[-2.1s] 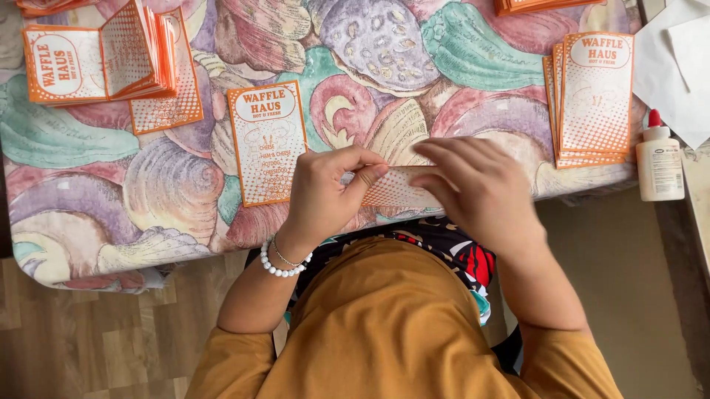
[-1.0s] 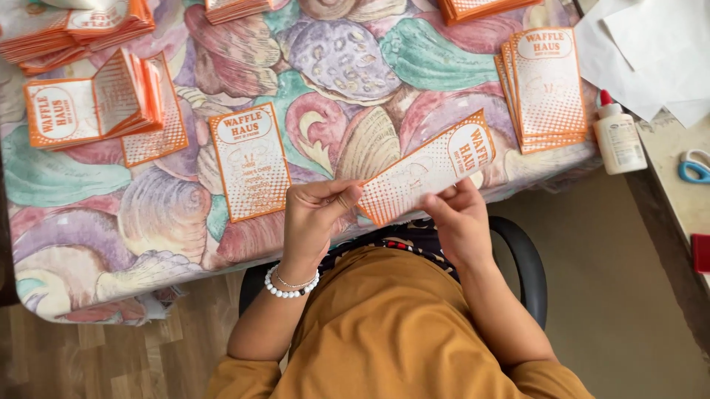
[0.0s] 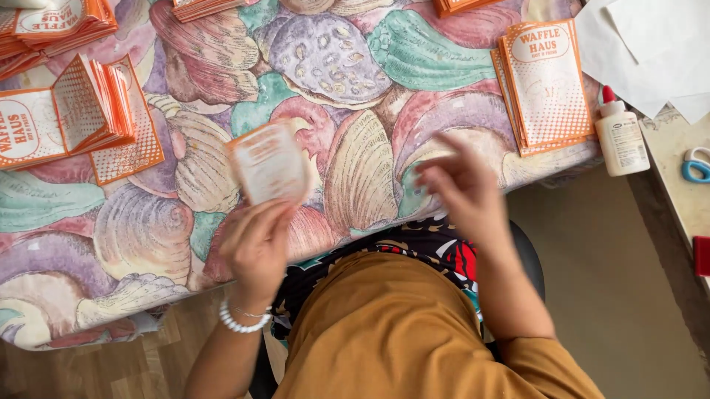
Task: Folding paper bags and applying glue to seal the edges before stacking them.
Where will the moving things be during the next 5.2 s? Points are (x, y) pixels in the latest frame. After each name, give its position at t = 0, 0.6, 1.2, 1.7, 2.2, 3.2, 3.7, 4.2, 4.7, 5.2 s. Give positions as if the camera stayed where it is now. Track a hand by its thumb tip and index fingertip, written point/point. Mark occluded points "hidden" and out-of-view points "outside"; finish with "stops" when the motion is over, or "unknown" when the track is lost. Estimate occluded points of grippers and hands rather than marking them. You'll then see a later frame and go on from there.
orange and white Waffle Haus paper bag: (270, 166) (363, 146) (386, 120) (393, 124) (403, 120) stops
white glue bottle with red cap: (621, 137) (621, 137) (621, 137) (621, 137) (621, 137) (673, 164) (595, 160) (463, 194) (440, 190) (440, 195)
left hand: (292, 210)/(291, 208) (384, 179)/(375, 183) (341, 177)/(304, 137) (357, 212)/(348, 176) (358, 223)/(360, 188) (370, 231)/(373, 191) (381, 235)/(383, 190) (382, 241)/(384, 191) (381, 242)/(389, 197) (381, 242)/(389, 196)
right hand: (424, 173)/(433, 134) (406, 151)/(406, 132) (450, 140)/(455, 91) (410, 184)/(390, 164) (584, 143)/(593, 151) (658, 165)/(707, 166) (610, 162)/(636, 138) (440, 191)/(459, 180) (418, 184)/(430, 179) (424, 185)/(440, 181)

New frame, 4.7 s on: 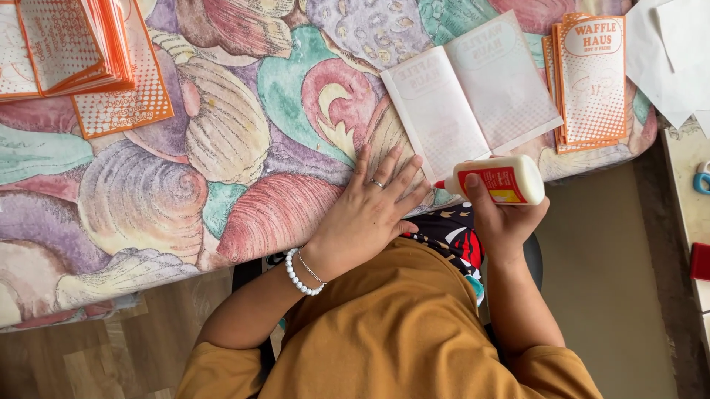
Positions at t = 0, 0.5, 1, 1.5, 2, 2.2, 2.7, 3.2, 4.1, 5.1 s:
white glue bottle with red cap: (496, 181) (493, 186) (520, 175) (537, 171) (559, 167) (551, 170) (525, 188) (497, 193) (515, 189) (621, 180)
left hand: (419, 229)/(431, 182) (418, 229)/(432, 181) (419, 233)/(429, 182) (419, 233)/(429, 182) (420, 234)/(430, 182) (420, 234)/(430, 182) (420, 235)/(430, 182) (420, 234)/(430, 181) (420, 234)/(429, 181) (441, 193)/(436, 160)
right hand: (470, 172)/(480, 168) (473, 174)/(488, 171) (503, 162)/(521, 182) (522, 156)/(537, 169) (546, 150)/(556, 158) (542, 154)/(556, 161) (513, 176)/(537, 175) (484, 182)/(513, 185) (503, 174)/(526, 175) (614, 168)/(635, 178)

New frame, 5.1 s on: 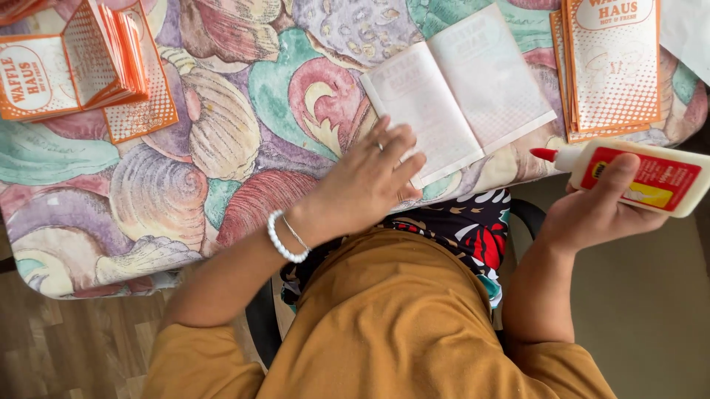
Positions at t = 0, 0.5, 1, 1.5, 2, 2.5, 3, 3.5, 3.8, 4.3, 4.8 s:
orange and white Waffle Haus paper bag: (457, 98) (439, 82) (412, 78) (410, 81) (396, 82) stops
white glue bottle with red cap: (635, 175) (631, 177) (618, 169) (474, 180) (466, 181) (486, 180) (497, 178) (520, 167) (527, 165) (570, 138) (575, 132)
left hand: (422, 191)/(418, 156) (423, 144)/(429, 109) (422, 157)/(430, 129) (408, 159)/(428, 126) (401, 165)/(428, 127) (401, 171)/(430, 126) (400, 170)/(430, 127) stops
right hand: (628, 161)/(658, 172) (627, 162)/(635, 171) (612, 161)/(622, 166) (451, 169)/(479, 163) (448, 168)/(481, 161) (469, 166)/(507, 161) (480, 164)/(516, 161) (504, 151)/(541, 154) (511, 153)/(553, 154) (553, 121)/(587, 124) (557, 114)/(590, 119)

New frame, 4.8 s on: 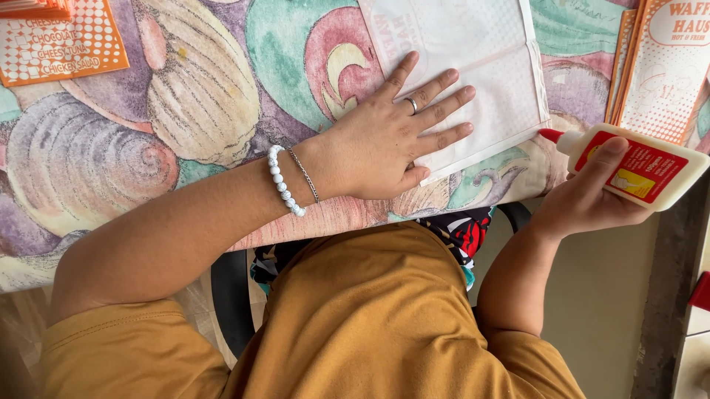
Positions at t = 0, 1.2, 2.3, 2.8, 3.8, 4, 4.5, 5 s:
orange and white Waffle Haus paper bag: (456, 64) (456, 64) (456, 64) (456, 64) (455, 70) (453, 65) (480, 79) (498, 149)
white glue bottle with red cap: (633, 166) (568, 188) (633, 166) outside (662, 189) outside outside outside
left hand: (425, 174)/(473, 127) (424, 174)/(471, 128) (428, 177)/(472, 129) (429, 173)/(469, 134) (404, 68)/outside (410, 55)/outside (425, 67)/(447, 12) (465, 188)/(484, 142)
right hand: (620, 143)/(653, 156) (561, 166)/(588, 171) (622, 143)/(653, 153) outside (656, 175)/(652, 174) outside outside (697, 246)/(655, 241)

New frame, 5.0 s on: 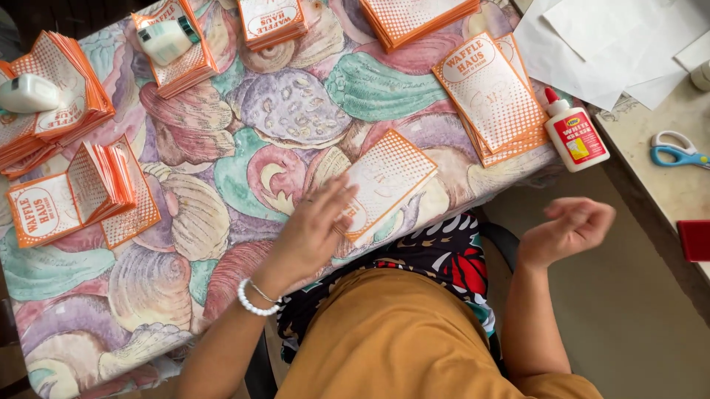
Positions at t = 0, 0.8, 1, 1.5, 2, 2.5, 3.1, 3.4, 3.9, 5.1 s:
orange and white Waffle Haus paper bag: (377, 186) (433, 237) (431, 246) (421, 245) (418, 251) (390, 246) (375, 238) (380, 237) (404, 220) (394, 208)
left hand: (352, 219)/(356, 186) (406, 260)/(384, 208) (398, 242)/(390, 234) (372, 242)/(370, 231) (365, 235)/(364, 232) (367, 238)/(365, 237) (324, 231)/(323, 231) (294, 244)/(300, 226) (325, 225)/(327, 219) (307, 210)/(307, 196)
right hand: (584, 198)/(566, 209) (437, 242)/(502, 170) (442, 245)/(525, 167) (454, 229)/(531, 175) (452, 227)/(517, 172) (383, 237)/(404, 199) (415, 242)/(477, 143) (399, 234)/(424, 160) (437, 236)/(449, 146) (419, 170)/(424, 148)

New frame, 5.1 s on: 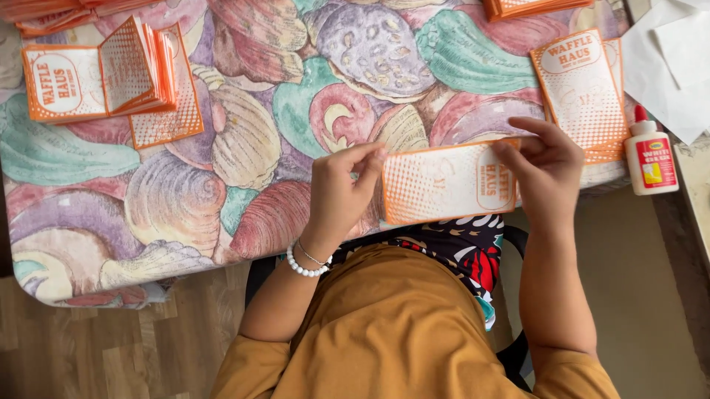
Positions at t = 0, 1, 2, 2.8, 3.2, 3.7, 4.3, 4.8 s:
orange and white Waffle Haus paper bag: (449, 182) (436, 178) (434, 175) (469, 199) (594, 94) (601, 96) (607, 95) hidden
stack of orange and white paper bags: (584, 100) (584, 100) (584, 100) (584, 100) (584, 100) (592, 99) (602, 97) (534, 21)
left hand: (384, 157)/(380, 143) (404, 213)/(410, 171) (402, 215)/(409, 172) (451, 244)/(438, 215) (545, 128)/(527, 99) (601, 78)/(549, 72) (609, 82)/(567, 44) (496, 31)/outside
right hand: (496, 147)/(508, 126) (497, 158)/(499, 115) (507, 159)/(514, 110) (484, 224)/(499, 212) (629, 92)/(652, 66) (611, 72)/(639, 65) (652, 63)/(667, 50) (529, 59)/outside

